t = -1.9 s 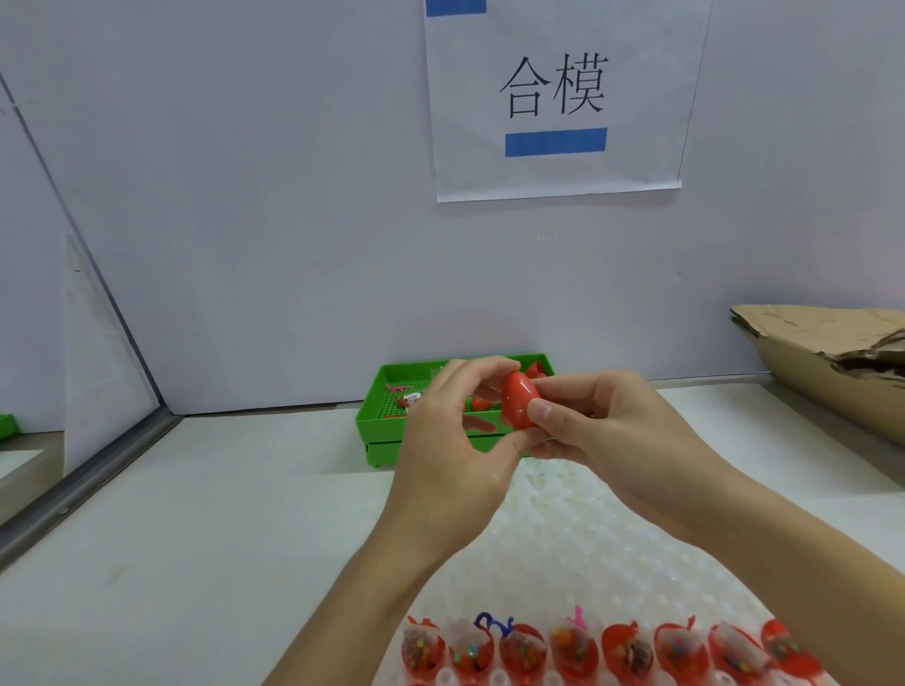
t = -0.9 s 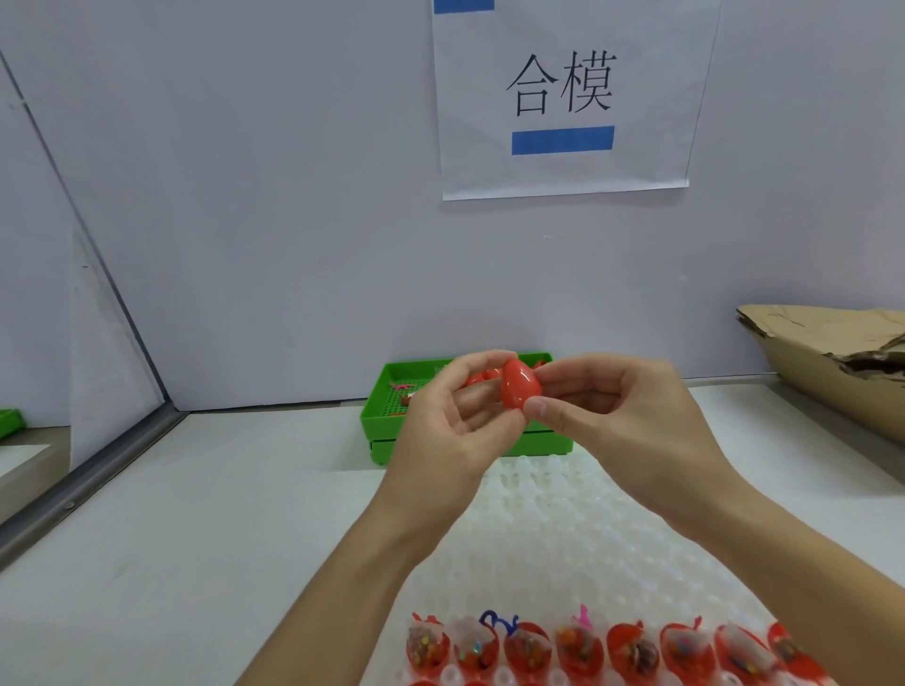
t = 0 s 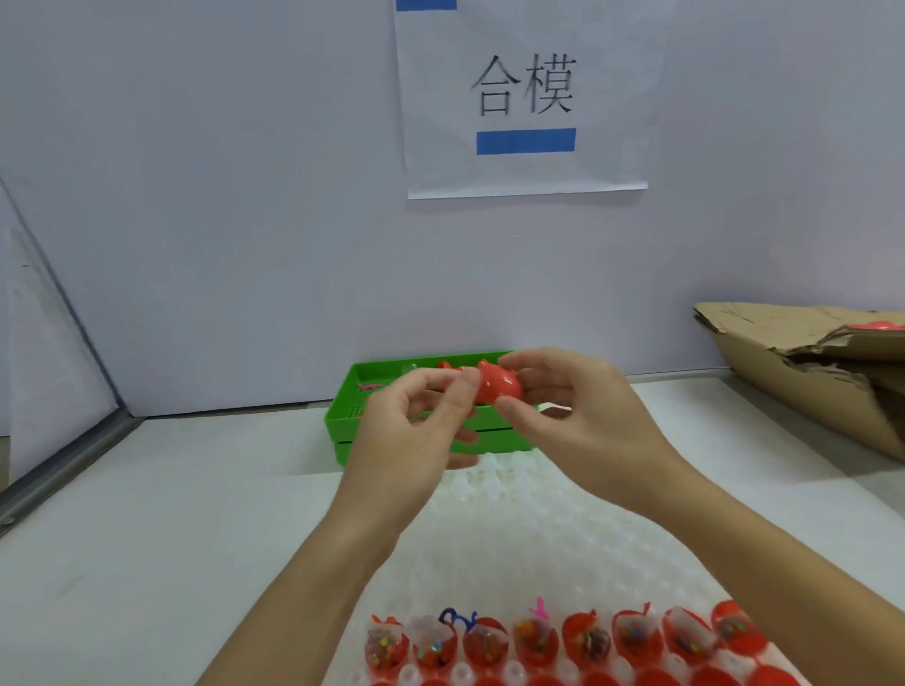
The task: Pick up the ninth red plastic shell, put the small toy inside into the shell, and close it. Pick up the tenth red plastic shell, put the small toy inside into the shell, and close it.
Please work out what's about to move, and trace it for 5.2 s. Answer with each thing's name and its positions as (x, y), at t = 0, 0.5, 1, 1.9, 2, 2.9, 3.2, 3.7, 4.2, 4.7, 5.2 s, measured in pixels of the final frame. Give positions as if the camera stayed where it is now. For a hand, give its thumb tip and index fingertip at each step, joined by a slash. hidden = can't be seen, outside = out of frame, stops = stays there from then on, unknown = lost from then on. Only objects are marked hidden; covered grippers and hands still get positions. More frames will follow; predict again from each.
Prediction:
red plastic egg shell, closed: (495, 383) (699, 297) (640, 343) (552, 413) (566, 408) (807, 314) (825, 328) stops
hinged red plastic shell with small toy: (386, 653) (386, 653) (386, 653) (386, 653) (386, 653) (386, 653) (386, 653) (386, 653) (386, 653) (392, 678) (384, 622)
left hand: (473, 375)/(479, 378) (447, 369)/(469, 382) (443, 398)/(463, 401) (413, 402)/(430, 401) (411, 401)/(429, 400) (404, 381)/(431, 378) (439, 426)/(459, 435) (453, 509)/(455, 523) (382, 645)/(413, 599) (392, 663)/(408, 615) (369, 606)/(376, 579)
right hand: (495, 401)/(491, 370) (711, 294)/(678, 294) (621, 395)/(604, 403) (550, 426)/(546, 425) (553, 412)/(558, 398) (691, 319)/(684, 315) (634, 432)/(621, 421) (667, 426)/(653, 413) (671, 428)/(651, 415) stops

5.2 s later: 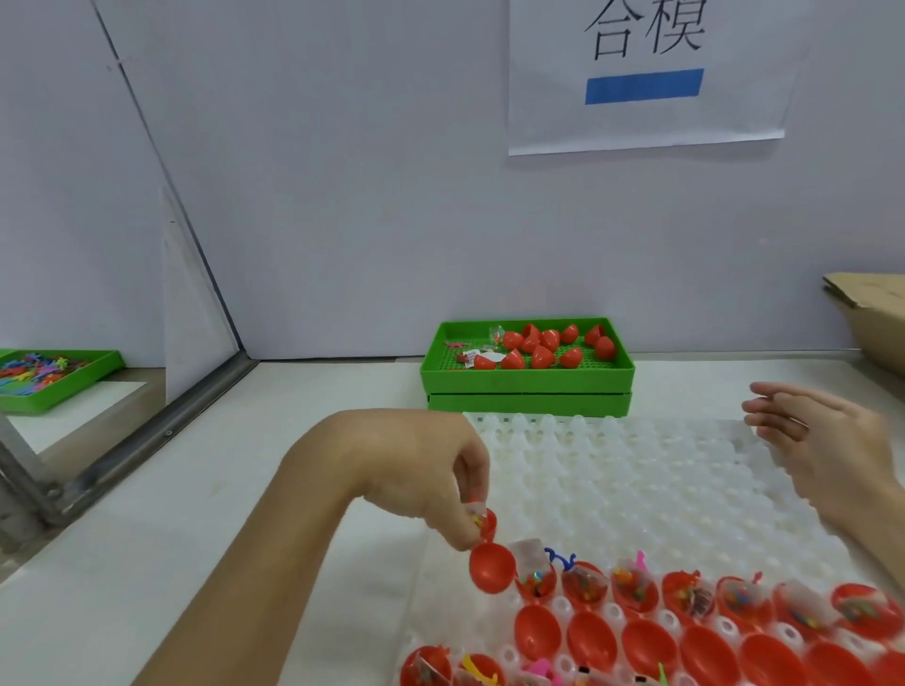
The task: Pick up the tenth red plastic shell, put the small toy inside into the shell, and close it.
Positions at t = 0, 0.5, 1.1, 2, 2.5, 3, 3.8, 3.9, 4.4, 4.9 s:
hinged red plastic shell with small toy: (488, 547) (557, 447) (579, 438) (588, 432) (591, 450) (588, 453) (589, 454) (590, 457) (595, 452) (591, 425)
left hand: (473, 533)/(478, 511) (549, 452)/(530, 439) (585, 448)/(548, 443) (588, 450)/(571, 435) (597, 478)/(573, 451) (598, 481)/(575, 456) (603, 484)/(581, 458) (603, 487)/(581, 460) (610, 473)/(602, 439) (588, 438)/(580, 423)
right hand: (779, 405)/(757, 393) (665, 386)/(640, 382) (598, 441)/(583, 428) (607, 435)/(590, 417) (595, 437)/(597, 442) (587, 452)/(602, 450) (585, 440)/(621, 458) (582, 449)/(626, 460) (588, 442)/(624, 458) (622, 441)/(581, 425)

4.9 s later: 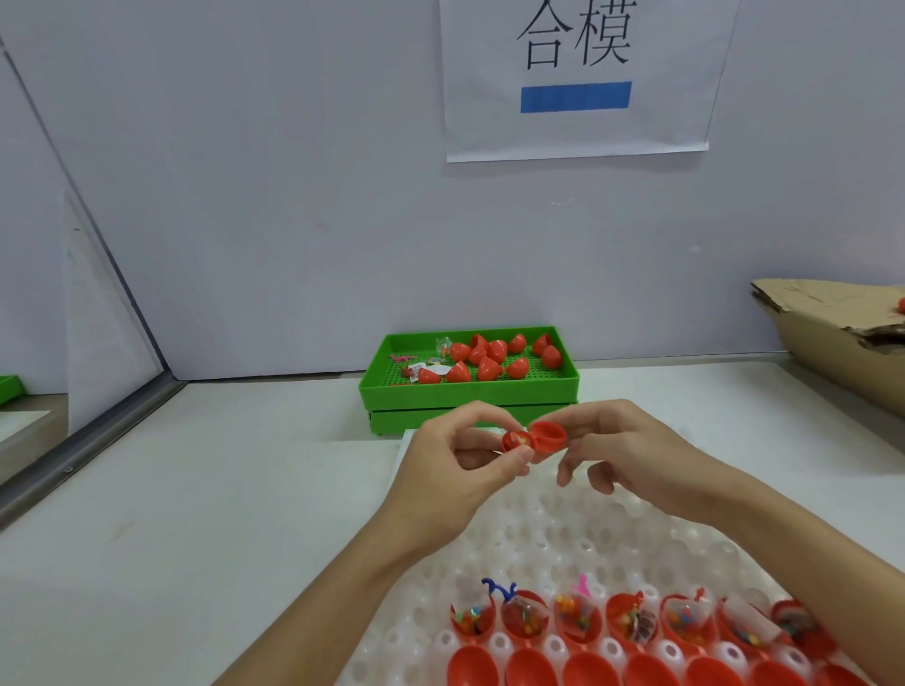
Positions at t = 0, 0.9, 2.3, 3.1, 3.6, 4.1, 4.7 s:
hinged red plastic shell with small toy: (533, 440) (536, 451) stops
left hand: (529, 453)/(522, 438) (540, 467)/(540, 451) (542, 473)/(533, 444) (536, 474)/(539, 453) (542, 475)/(523, 439) (527, 469)/(532, 452) (530, 466)/(538, 458)
right hand: (567, 454)/(525, 440) (546, 473)/(525, 433) (544, 471)/(530, 437) stops

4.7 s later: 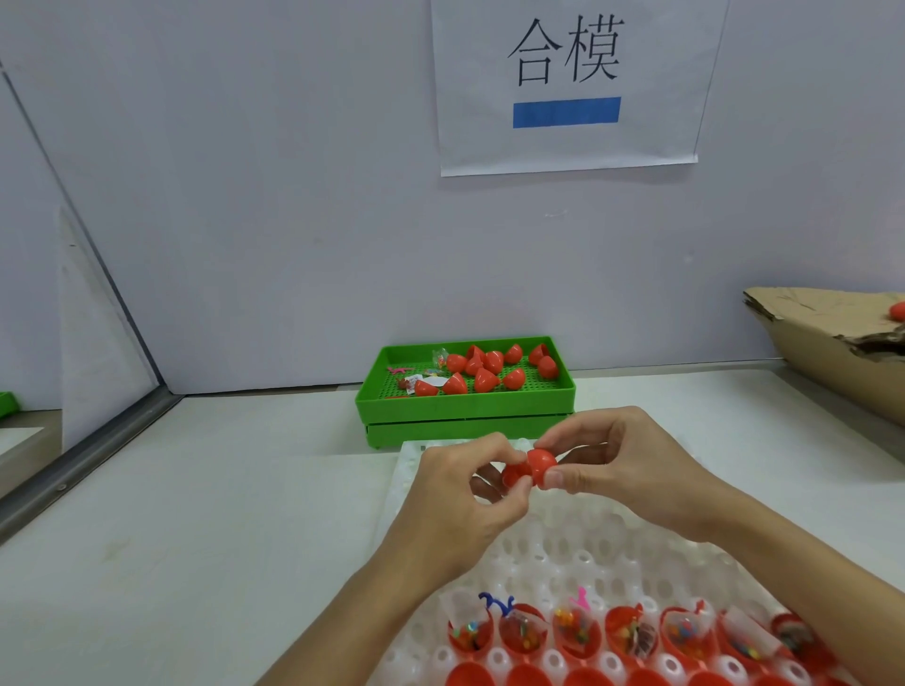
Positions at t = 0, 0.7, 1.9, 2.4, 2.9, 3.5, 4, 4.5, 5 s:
hinged red plastic shell with small toy: (530, 468) (530, 466) (526, 466) (527, 471) (528, 474) (533, 488) (530, 477) (529, 469) (532, 484)
left hand: (527, 479)/(535, 471) (539, 490)/(535, 448) (536, 482)/(534, 441) (538, 491)/(542, 440) (540, 492)/(545, 446) (533, 493)/(545, 484) (541, 491)/(549, 458) (538, 481)/(537, 437) (546, 500)/(546, 462)
right hand: (539, 480)/(531, 451) (540, 475)/(532, 449) (541, 478)/(527, 443) (543, 479)/(528, 450) (539, 479)/(524, 452) (540, 497)/(531, 478) (540, 486)/(529, 462) (544, 488)/(528, 451) (537, 496)/(529, 472)

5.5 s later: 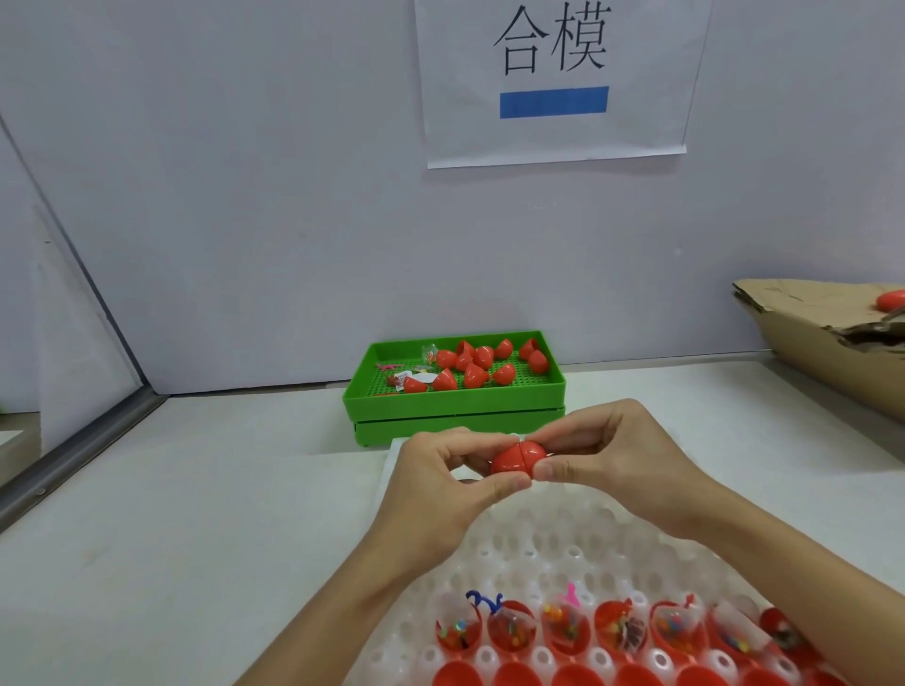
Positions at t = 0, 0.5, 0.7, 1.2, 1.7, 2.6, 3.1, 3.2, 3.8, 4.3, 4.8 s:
left hand: (530, 477)/(528, 437) (531, 488)/(531, 446) (535, 490)/(532, 448) (532, 483)/(529, 437) (541, 486)/(533, 444) (523, 482)/(523, 434) (527, 490)/(522, 438) (530, 486)/(522, 441) (531, 476)/(521, 444) (542, 494)/(528, 465) (536, 486)/(534, 455)
right hand: (532, 474)/(519, 443) (528, 485)/(520, 458) (528, 487)/(522, 466) (533, 480)/(525, 450) (532, 486)/(525, 461) (534, 463)/(520, 442) (534, 465)/(518, 430) (533, 467)/(519, 432) (534, 479)/(517, 441) (531, 487)/(527, 460) (529, 482)/(529, 466)

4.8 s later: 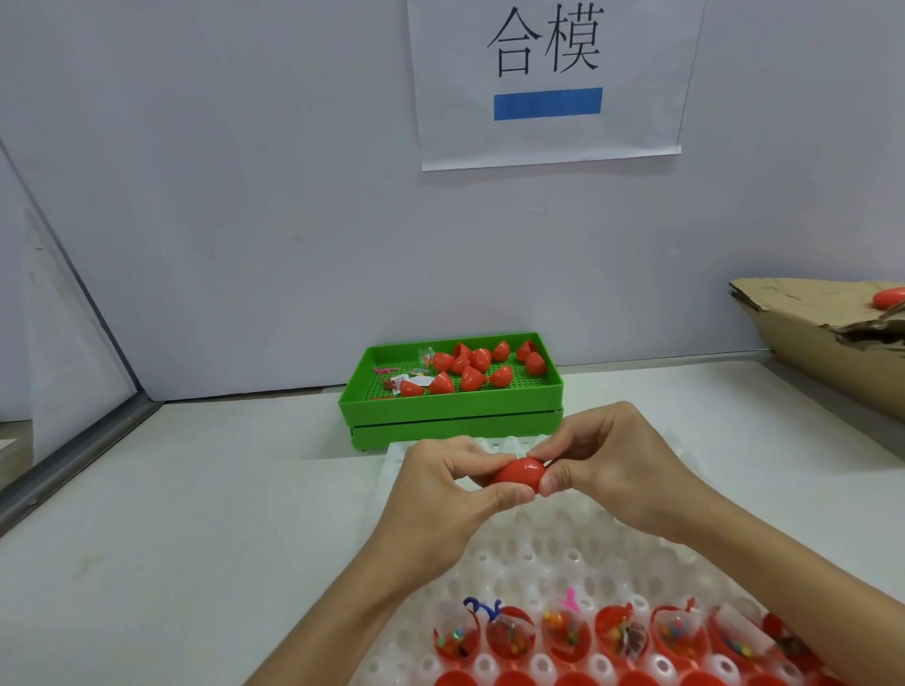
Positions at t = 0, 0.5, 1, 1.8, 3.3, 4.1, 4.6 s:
hinged red plastic shell with small toy: (520, 475) (518, 473) (520, 476) (508, 402) (511, 315) stops
left hand: (534, 489)/(532, 458) (533, 487)/(536, 455) (533, 487)/(541, 465) (519, 424)/(517, 384) (526, 324)/(546, 281) (527, 336)/(520, 265) (538, 340)/(524, 275)
right hand: (527, 486)/(527, 469) (526, 485)/(529, 464) (524, 487)/(526, 473) (537, 383)/(515, 390) (542, 291)/(518, 290) (535, 299)/(508, 294) (544, 293)/(520, 292)

